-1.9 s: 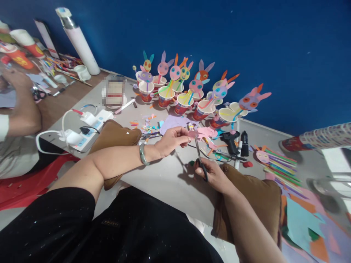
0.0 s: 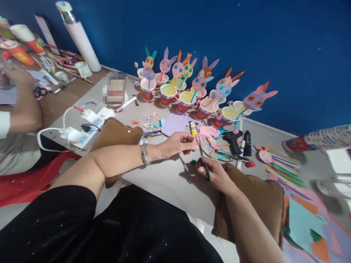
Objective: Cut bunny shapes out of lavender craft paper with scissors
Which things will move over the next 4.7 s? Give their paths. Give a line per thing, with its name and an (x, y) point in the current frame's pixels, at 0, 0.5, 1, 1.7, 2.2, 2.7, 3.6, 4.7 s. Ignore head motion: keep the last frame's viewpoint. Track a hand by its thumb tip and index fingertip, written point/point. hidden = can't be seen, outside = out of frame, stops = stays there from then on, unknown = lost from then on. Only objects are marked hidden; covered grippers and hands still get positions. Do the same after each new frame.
black-handled scissors: (202, 159) (202, 159) (203, 159) (202, 158) (203, 158) (203, 158) (202, 158) (209, 155)
left hand: (200, 148)/(194, 147) (198, 145)/(194, 146) (198, 145)/(193, 145) (198, 143)/(192, 144) (197, 142)/(191, 142) (197, 140)/(191, 142) (194, 139)/(190, 139) (177, 174)/(174, 173)
right hand: (194, 167)/(200, 171) (194, 167)/(199, 171) (195, 167)/(199, 172) (194, 167)/(200, 171) (193, 168)/(201, 172) (194, 166)/(202, 172) (194, 166)/(202, 172) (201, 162)/(205, 169)

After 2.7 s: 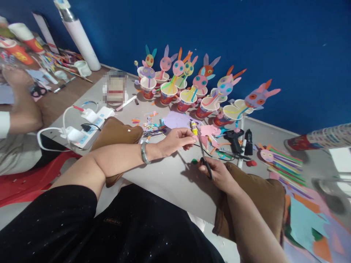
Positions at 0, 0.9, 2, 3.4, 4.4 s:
black-handled scissors: (203, 157) (203, 157) (211, 154) (208, 155) (212, 155)
small round pink paper cutout: (196, 139) (194, 136) hidden (172, 176) (172, 176)
small pink paper piece: hidden hidden hidden (198, 156) (200, 140)
left hand: (198, 140)/(192, 141) (195, 138)/(191, 138) (178, 173)/(175, 172) (199, 157)/(196, 152) (203, 141)/(197, 143)
right hand: (195, 166)/(203, 171) (195, 166)/(203, 172) (202, 161)/(206, 168) (197, 160)/(206, 164) (198, 165)/(206, 164)

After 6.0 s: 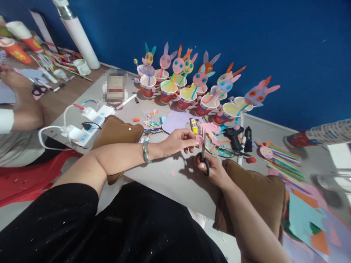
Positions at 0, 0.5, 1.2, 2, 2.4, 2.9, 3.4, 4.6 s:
left hand: (201, 143)/(197, 144) (201, 142)/(196, 143) (200, 141)/(194, 142) (200, 141)/(194, 142) (200, 140)/(193, 141) (200, 139)/(193, 140) stops

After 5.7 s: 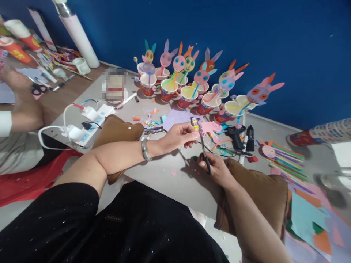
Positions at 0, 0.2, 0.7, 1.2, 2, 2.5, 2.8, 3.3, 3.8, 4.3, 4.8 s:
left hand: (200, 135)/(193, 137) (200, 137)/(194, 138) (201, 141)/(195, 143) stops

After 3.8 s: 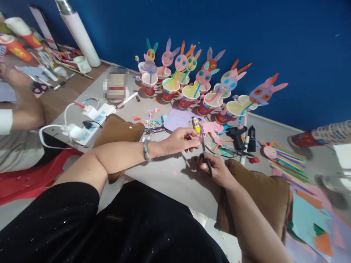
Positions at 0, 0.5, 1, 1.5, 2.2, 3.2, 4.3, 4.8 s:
right hand: (195, 165)/(202, 167) (196, 164)/(202, 167) (196, 164)/(202, 167) (197, 163)/(203, 166) (196, 164)/(203, 167) (195, 164)/(202, 167) (199, 161)/(202, 164) (202, 160)/(204, 164)

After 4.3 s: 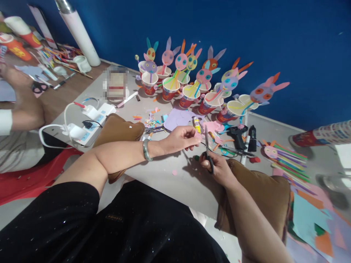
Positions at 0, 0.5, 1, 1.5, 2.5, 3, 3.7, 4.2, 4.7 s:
right hand: (200, 161)/(203, 164) (202, 160)/(205, 163) (195, 165)/(202, 166) stops

